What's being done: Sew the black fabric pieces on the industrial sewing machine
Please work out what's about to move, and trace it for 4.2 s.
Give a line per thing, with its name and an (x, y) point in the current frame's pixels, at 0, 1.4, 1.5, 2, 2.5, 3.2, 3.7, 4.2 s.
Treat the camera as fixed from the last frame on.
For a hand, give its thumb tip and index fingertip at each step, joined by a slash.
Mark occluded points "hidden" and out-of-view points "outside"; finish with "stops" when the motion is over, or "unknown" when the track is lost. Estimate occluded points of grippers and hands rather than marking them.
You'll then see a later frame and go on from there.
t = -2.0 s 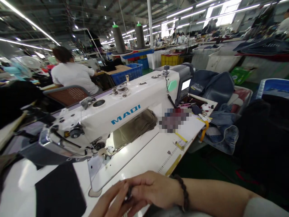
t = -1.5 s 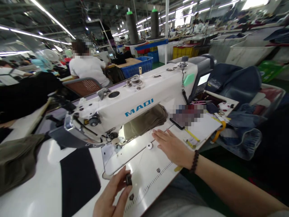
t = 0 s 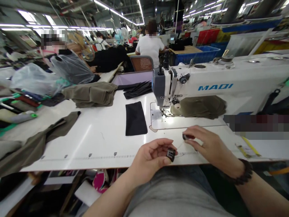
metal bobbin case: (171, 155) (169, 147) (168, 146) (173, 148) (173, 144) (175, 147) (173, 146) (172, 145)
round silver bobbin: (185, 137) (175, 150) (176, 150) (178, 144) (174, 144) (175, 146) (171, 144) (172, 144)
left hand: (172, 161)/(172, 143) (171, 153)/(166, 137) (170, 151)/(166, 137) (175, 155)/(173, 142) (177, 153)/(172, 141) (173, 148)/(174, 140) (170, 145)/(171, 139) (171, 140)/(171, 134)
right hand: (188, 141)/(185, 138) (177, 155)/(172, 144) (178, 154)/(173, 146) (179, 148)/(180, 139) (180, 149)/(176, 148) (184, 144)/(180, 146) (186, 146)/(182, 148) (186, 150)/(181, 153)

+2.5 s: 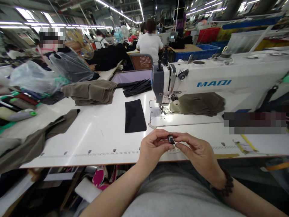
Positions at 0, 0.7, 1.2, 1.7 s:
left hand: (175, 148)/(170, 137) (171, 143)/(172, 136) (168, 140)/(169, 135) (169, 136)/(170, 130)
right hand: (178, 144)/(174, 143) (182, 139)/(178, 141) (184, 141)/(180, 143) (183, 145)/(179, 148)

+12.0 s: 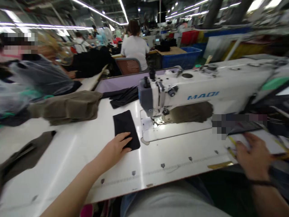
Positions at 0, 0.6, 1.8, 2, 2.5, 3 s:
black rectangular fabric piece: (126, 130) (143, 122) (147, 124) (147, 124) stops
left hand: (132, 146)/(133, 139) (152, 137)/(149, 130) (154, 142)/(155, 131) (154, 141)/(155, 132) (153, 138)/(154, 130) (153, 137)/(154, 129)
right hand: (240, 141)/(247, 134) (241, 141)/(246, 134) (169, 135)/(166, 133) (161, 133)/(159, 132) stops

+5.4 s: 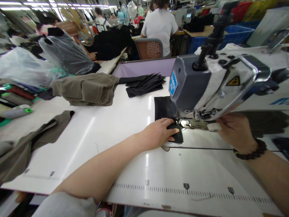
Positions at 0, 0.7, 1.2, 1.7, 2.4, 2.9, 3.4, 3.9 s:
left hand: (176, 139)/(178, 131) (175, 138)/(178, 130) (174, 138)/(177, 132) (174, 139)/(178, 132) (172, 135)/(176, 129) (176, 136)/(175, 135) (176, 135)/(173, 137) (173, 133)/(176, 138)
right hand: (212, 116)/(215, 127) (213, 114)/(215, 124) (214, 113)/(224, 129) (215, 113)/(222, 127) (186, 140)/(182, 137) (188, 142)/(187, 142) (189, 146)/(184, 144) (188, 145)/(180, 137)

